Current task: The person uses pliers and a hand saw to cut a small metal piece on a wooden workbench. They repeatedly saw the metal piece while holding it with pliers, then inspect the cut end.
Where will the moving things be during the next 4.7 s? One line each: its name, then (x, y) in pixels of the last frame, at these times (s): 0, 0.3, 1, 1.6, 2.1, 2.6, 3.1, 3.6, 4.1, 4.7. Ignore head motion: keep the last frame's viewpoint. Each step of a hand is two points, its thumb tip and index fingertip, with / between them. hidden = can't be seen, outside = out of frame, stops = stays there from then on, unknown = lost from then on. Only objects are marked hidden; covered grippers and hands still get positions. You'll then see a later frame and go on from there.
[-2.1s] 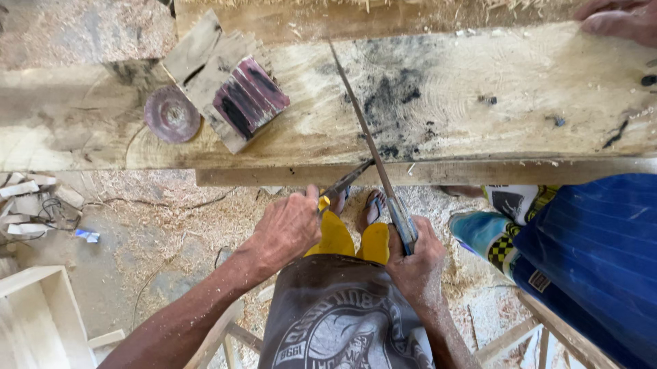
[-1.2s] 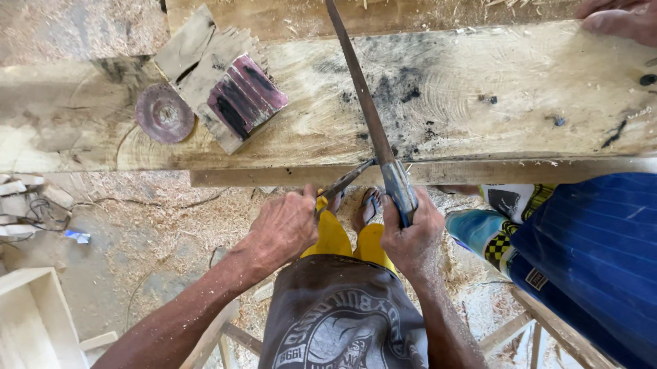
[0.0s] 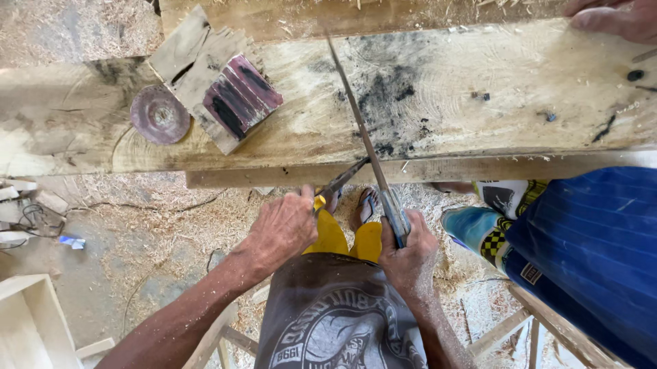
hand saw with blue handle: (372, 154) (373, 161) (371, 131) (363, 130) (367, 141) (372, 161) (381, 134) (360, 121) (357, 119) (368, 133)
right hand: (383, 219)/(399, 210) (390, 236)/(402, 229) (387, 201)/(399, 197) (381, 198)/(391, 195) (382, 208)/(396, 203) (386, 224)/(403, 215) (400, 220)/(412, 216) (377, 193)/(388, 187) (374, 190)/(386, 184) (382, 208)/(400, 204)

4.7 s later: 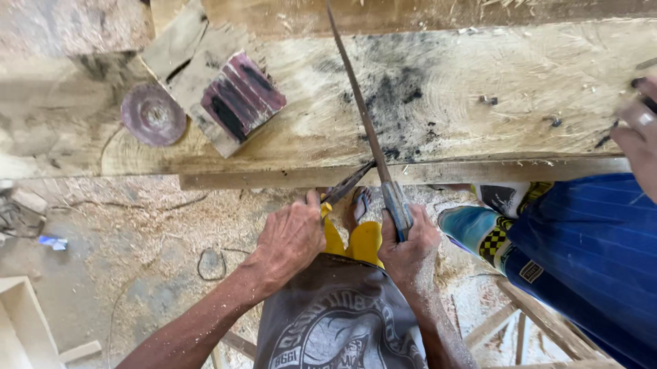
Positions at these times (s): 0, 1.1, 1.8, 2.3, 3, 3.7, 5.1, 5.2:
hand saw with blue handle: (373, 139) (426, 83) (391, 128) (418, 111) (416, 106) (416, 106) (418, 103) (423, 99)
left hand: (307, 215)/(307, 202) (333, 212)/(331, 205) (304, 217)/(301, 201) (302, 209)/(300, 202) (310, 211)/(302, 199) (312, 209)/(301, 196) (302, 211)/(301, 195) (300, 209)/(302, 196)
right hand: (387, 213)/(404, 209) (427, 152)/(464, 112) (404, 217)/(417, 206) (414, 180)/(442, 139) (383, 177)/(381, 163) (380, 178)/(377, 168) (411, 184)/(447, 141) (416, 179)/(452, 140)

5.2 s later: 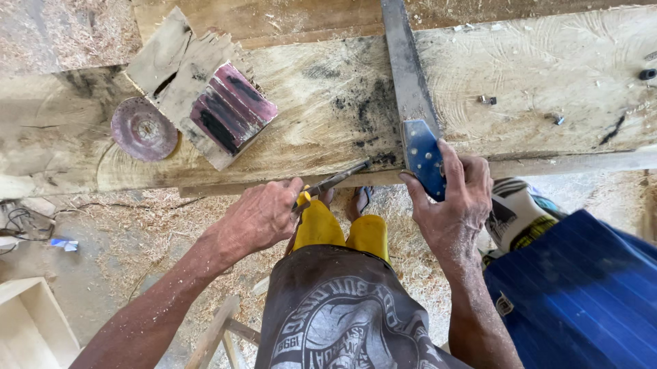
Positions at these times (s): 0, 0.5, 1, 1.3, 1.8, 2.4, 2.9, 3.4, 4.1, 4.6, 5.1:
hand saw with blue handle: (414, 100) (403, 134) (368, 157) (365, 162) (361, 163) (363, 163) (365, 175) (369, 193) (355, 143) (352, 144) (362, 180)
small dark metal piece: (368, 162) (368, 164) (366, 167) (366, 171) (363, 174) (363, 172) (360, 171) stops
right hand: (407, 183)/(443, 143) (424, 213)/(435, 189) (397, 230)/(409, 202) (395, 230)/(406, 203) (387, 233)/(397, 210) (382, 235)/(395, 211) (382, 246)/(396, 223) (388, 265)/(400, 243) (377, 222)/(388, 199) (374, 225)/(384, 205) (378, 249)/(392, 231)

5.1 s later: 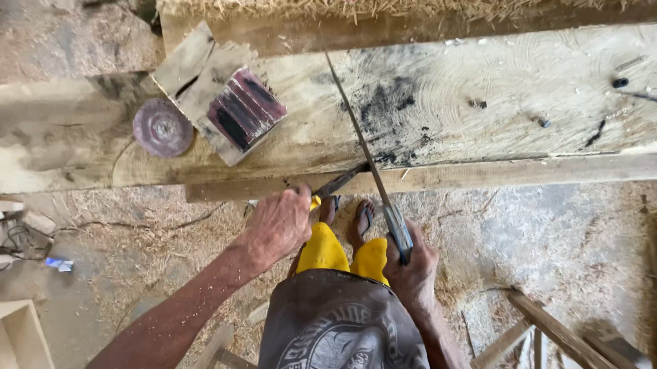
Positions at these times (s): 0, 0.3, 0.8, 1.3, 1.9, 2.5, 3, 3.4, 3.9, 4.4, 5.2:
hand saw with blue handle: (374, 169) (377, 179) (380, 167) (363, 139) (363, 137) (371, 171) (379, 173) (361, 134) (362, 146) (371, 176) (359, 135)
right hand: (390, 235)/(404, 217) (398, 251)/(410, 233) (406, 247)/(415, 227) (383, 212)/(394, 195) (378, 208)/(389, 190) (387, 245)/(400, 228) (405, 269)/(413, 249) (380, 207)/(387, 196) (377, 214)/(391, 199) (388, 251)/(402, 234) (377, 209)/(386, 196)

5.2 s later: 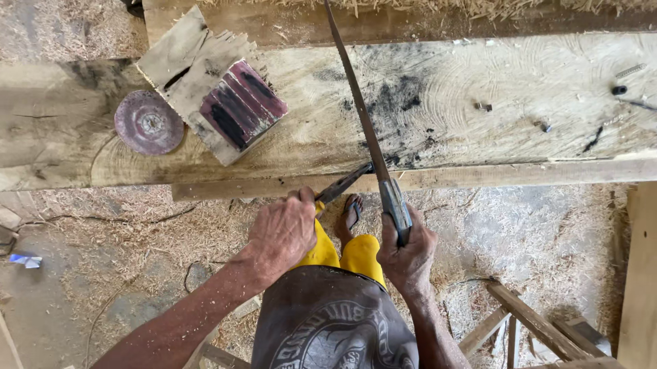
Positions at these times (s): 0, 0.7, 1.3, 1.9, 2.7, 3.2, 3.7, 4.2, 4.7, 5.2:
hand saw with blue handle: (372, 138) (373, 159) (382, 189) (377, 156) (366, 146) (367, 147) (365, 148) (365, 151) (371, 166) (382, 198)
right hand: (389, 216)/(397, 202) (382, 225)/(396, 212) (398, 272)/(411, 258) (397, 236)/(406, 223) (380, 215)/(390, 204) (379, 215)/(387, 202) (379, 217)/(391, 205) (382, 220)/(393, 207) (385, 239)/(399, 225) (398, 276)/(410, 260)

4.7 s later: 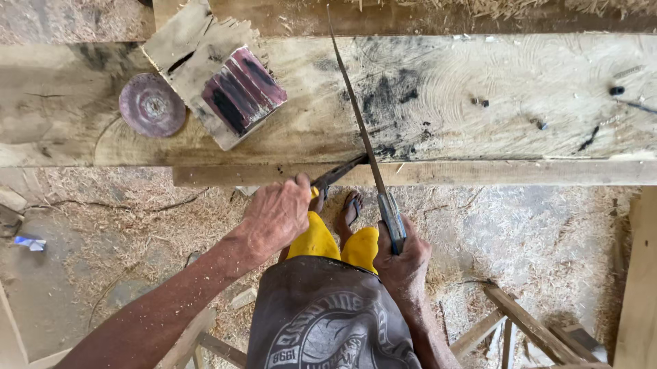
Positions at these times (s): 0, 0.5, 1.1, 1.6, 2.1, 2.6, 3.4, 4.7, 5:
hand saw with blue handle: (371, 156) (380, 189) (380, 143) (359, 128) (360, 140) (370, 163) (383, 169) (364, 144) (365, 145)
pliers with yellow handles: (320, 184) (319, 182) (320, 185) (316, 184) (317, 185) (318, 178) (317, 188) (320, 188) (314, 172)
small dark metal piece: (366, 157) (366, 154) (368, 156) (361, 157) (361, 159) (363, 152) (361, 159) (365, 163) (360, 145)
right hand: (382, 228)/(396, 215) (393, 265)/(406, 251) (395, 226)/(405, 214) (372, 199)/(382, 188) (370, 206)/(383, 191) (377, 237)/(392, 222) (400, 253)/(403, 244) (373, 210)/(380, 203) (375, 222)/(386, 212)

